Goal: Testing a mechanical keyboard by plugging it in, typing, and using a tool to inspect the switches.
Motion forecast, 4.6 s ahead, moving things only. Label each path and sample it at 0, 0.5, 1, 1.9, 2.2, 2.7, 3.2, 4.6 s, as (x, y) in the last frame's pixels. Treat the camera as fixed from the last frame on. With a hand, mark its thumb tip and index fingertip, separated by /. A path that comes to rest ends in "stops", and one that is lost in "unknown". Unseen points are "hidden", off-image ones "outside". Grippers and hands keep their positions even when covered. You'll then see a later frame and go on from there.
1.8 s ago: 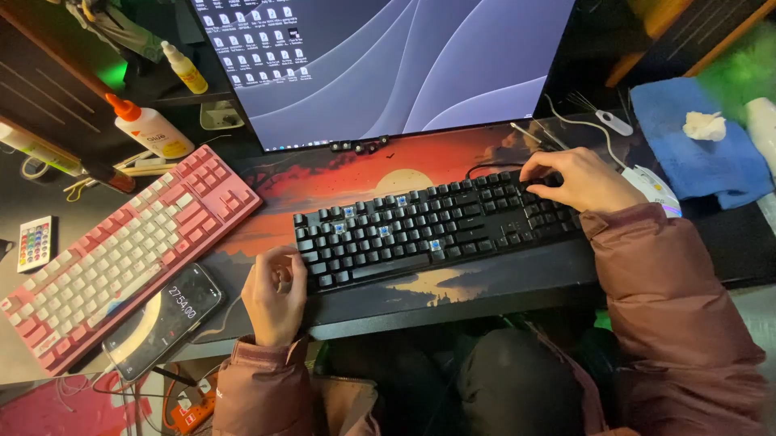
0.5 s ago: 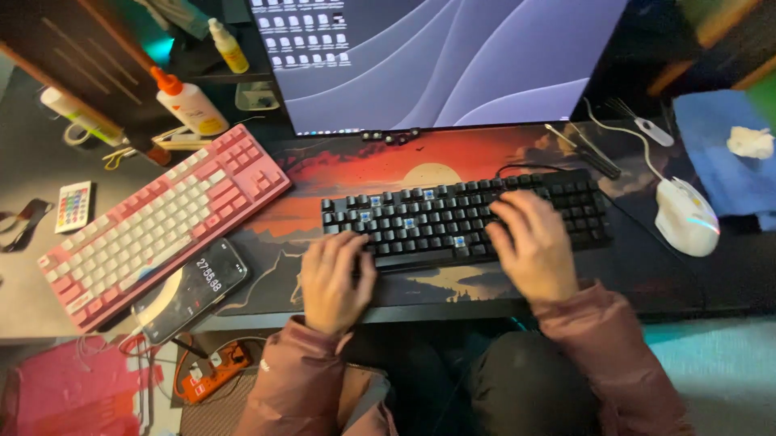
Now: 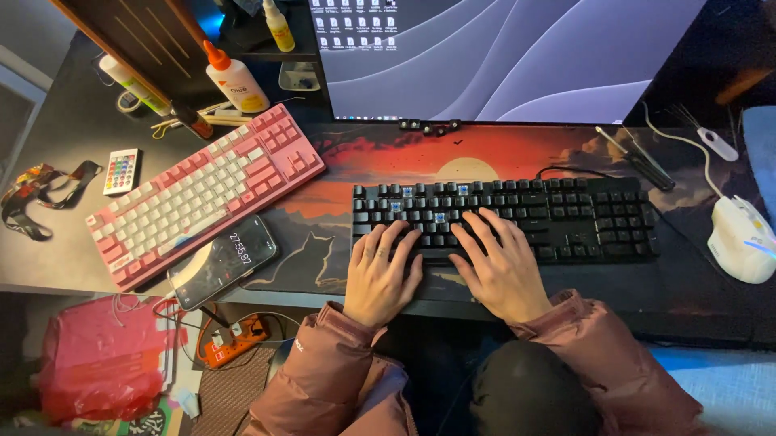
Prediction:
black keycap: (428, 128) (428, 128) (428, 128) (428, 128) (428, 128) (428, 128) (428, 128) (422, 145)
left hand: (420, 254)/(418, 233) (420, 253)/(418, 232) (420, 253)/(419, 229) (420, 254)/(419, 226) (420, 254)/(420, 230) (418, 253)/(421, 227) (418, 254)/(420, 227) (343, 241)/(349, 257)
right hand: (451, 254)/(452, 226) (447, 256)/(446, 227) (447, 257)/(445, 227) (448, 260)/(446, 231) (447, 260)/(443, 228) (444, 264)/(444, 228) (444, 263)/(443, 230) (426, 145)/(413, 134)

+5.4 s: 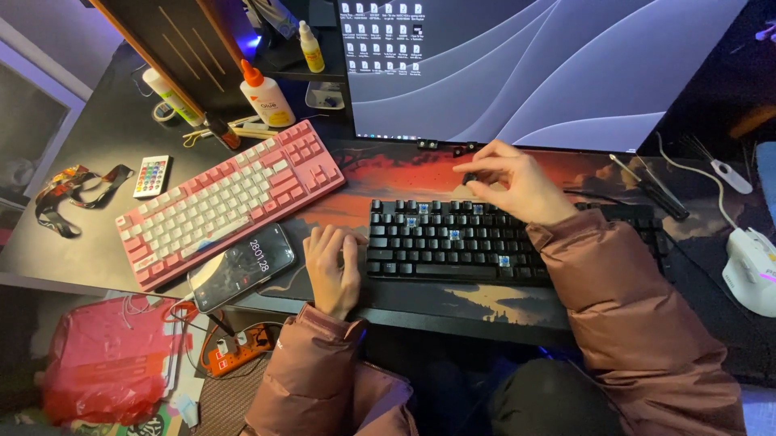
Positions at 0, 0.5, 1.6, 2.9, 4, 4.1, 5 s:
black keycap: (468, 178) (427, 204) hidden hidden hidden hidden hidden
black keycap: (458, 151) (458, 151) (458, 151) (457, 149) (460, 180) (472, 183) (509, 261)
left hand: (347, 234)/(364, 248) (352, 235)/(366, 251) (354, 233)/(366, 250) (341, 234)/(346, 226) (350, 238)/(356, 231) (351, 238)/(356, 232) (357, 239)/(365, 240)
right hand: (470, 186)/(461, 165) (425, 209)/(423, 204) (457, 175)/(453, 165) (453, 160)/(455, 151) (456, 191)/(450, 169) (471, 194)/(469, 174) (509, 268)/(511, 265)

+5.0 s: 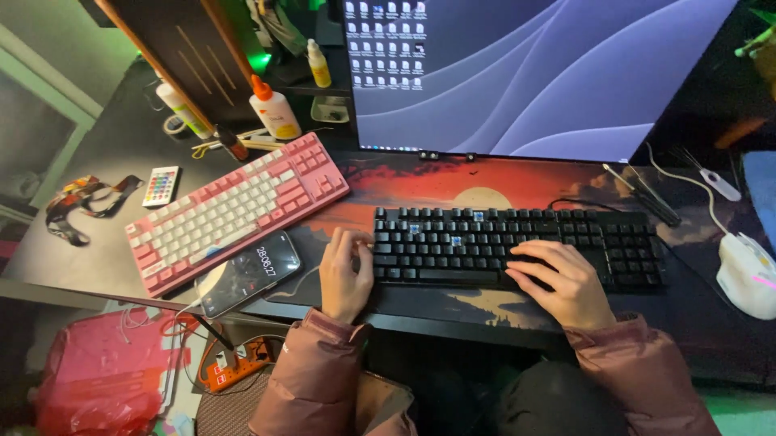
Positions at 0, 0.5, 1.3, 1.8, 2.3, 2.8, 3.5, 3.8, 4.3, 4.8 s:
left hand: (362, 244)/(370, 244) (362, 243)/(373, 247) outside/(545, 368) outside/(510, 359) (497, 369)/(499, 343) outside/(536, 364) outside/(544, 373) outside/(548, 346) outside/(538, 365) outside/(554, 362)
right hand: (510, 270)/(512, 268) (511, 279)/(510, 271) (510, 430)/(509, 337) (557, 414)/(534, 347) (548, 354)/(525, 329) (560, 409)/(551, 341) (552, 347)/(525, 327) (557, 348)/(536, 322) (558, 357)/(549, 324) (552, 354)/(543, 325)

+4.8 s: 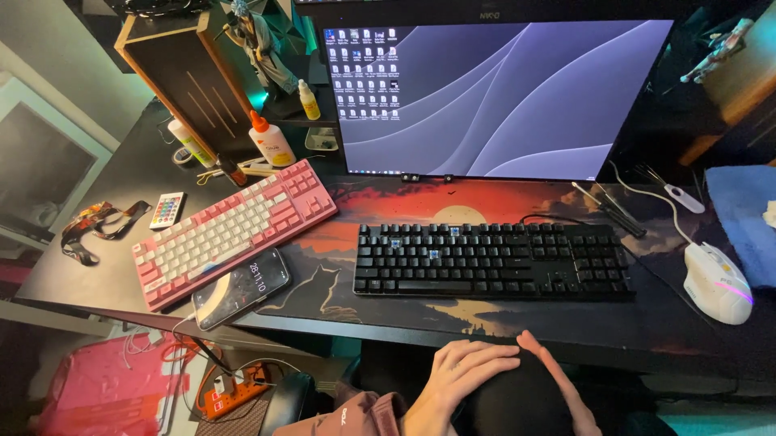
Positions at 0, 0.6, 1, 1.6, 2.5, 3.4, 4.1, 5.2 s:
left hand: outside/(515, 358) (531, 404)/(556, 309) (535, 384)/(566, 319) (509, 395)/(536, 390) (342, 232)/(354, 239) (339, 255)/(328, 272) (336, 245)/(334, 265) (341, 249)/(345, 269)
right hand: (536, 365)/(528, 338) (587, 349)/(559, 322) (588, 428)/(600, 339) (627, 352)/(586, 267) (536, 361)/(540, 350) (447, 180)/(456, 178) (432, 193)/(426, 170) (438, 189)/(426, 168)

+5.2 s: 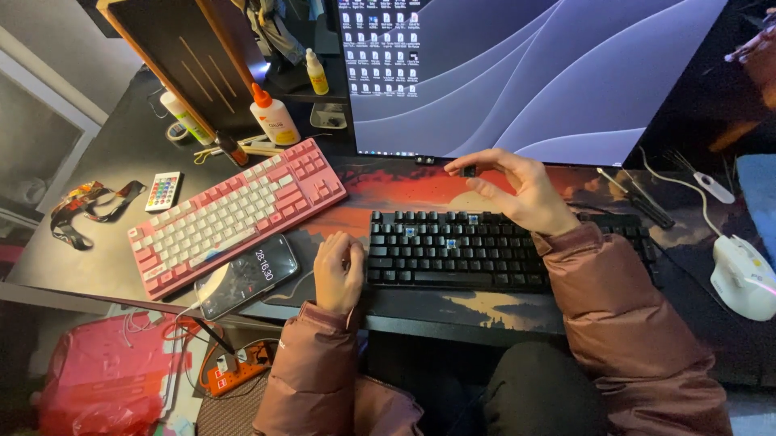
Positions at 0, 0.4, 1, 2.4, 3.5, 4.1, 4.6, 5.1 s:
black keycap: (468, 171) (468, 178) (465, 196) (474, 216) hidden hidden hidden hidden
black keycap: (420, 159) (420, 159) (420, 159) (420, 159) (420, 159) (421, 163) (423, 168) (465, 145)
right hand: (465, 181)/(453, 158) (470, 185)/(458, 168) (456, 207)/(446, 192) (478, 222)/(475, 220) (435, 174)/(425, 153) (428, 170)/(419, 157) (421, 179)/(418, 164) (486, 123)/(449, 136)

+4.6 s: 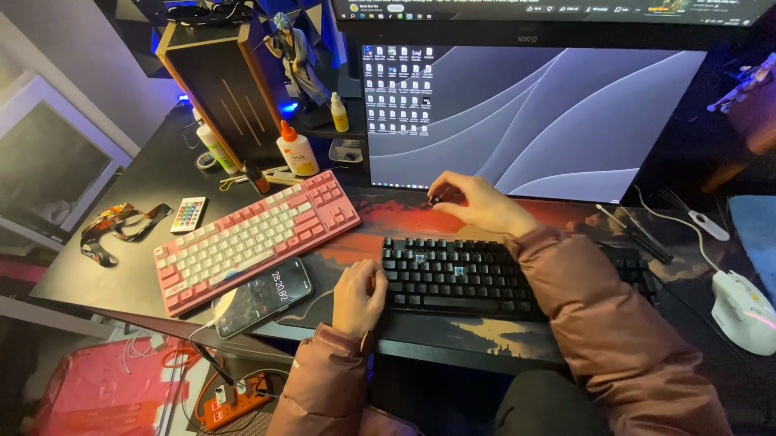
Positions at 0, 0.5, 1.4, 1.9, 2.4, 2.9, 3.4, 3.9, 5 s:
black keycap: (434, 199) (473, 178) (430, 237) (417, 254) hidden hidden hidden hidden hidden
black keycap: (440, 195) (440, 195) (440, 195) (440, 195) (440, 195) (442, 195) (452, 207) (442, 212) (462, 264)
right hand: (432, 209)/(429, 195) (492, 160)/(459, 170) (428, 245)/(425, 234) (422, 259)/(421, 254) (421, 260)/(430, 264) (448, 206)/(442, 200) (461, 201)/(450, 198) (444, 222)/(437, 207) (463, 270)/(467, 269)

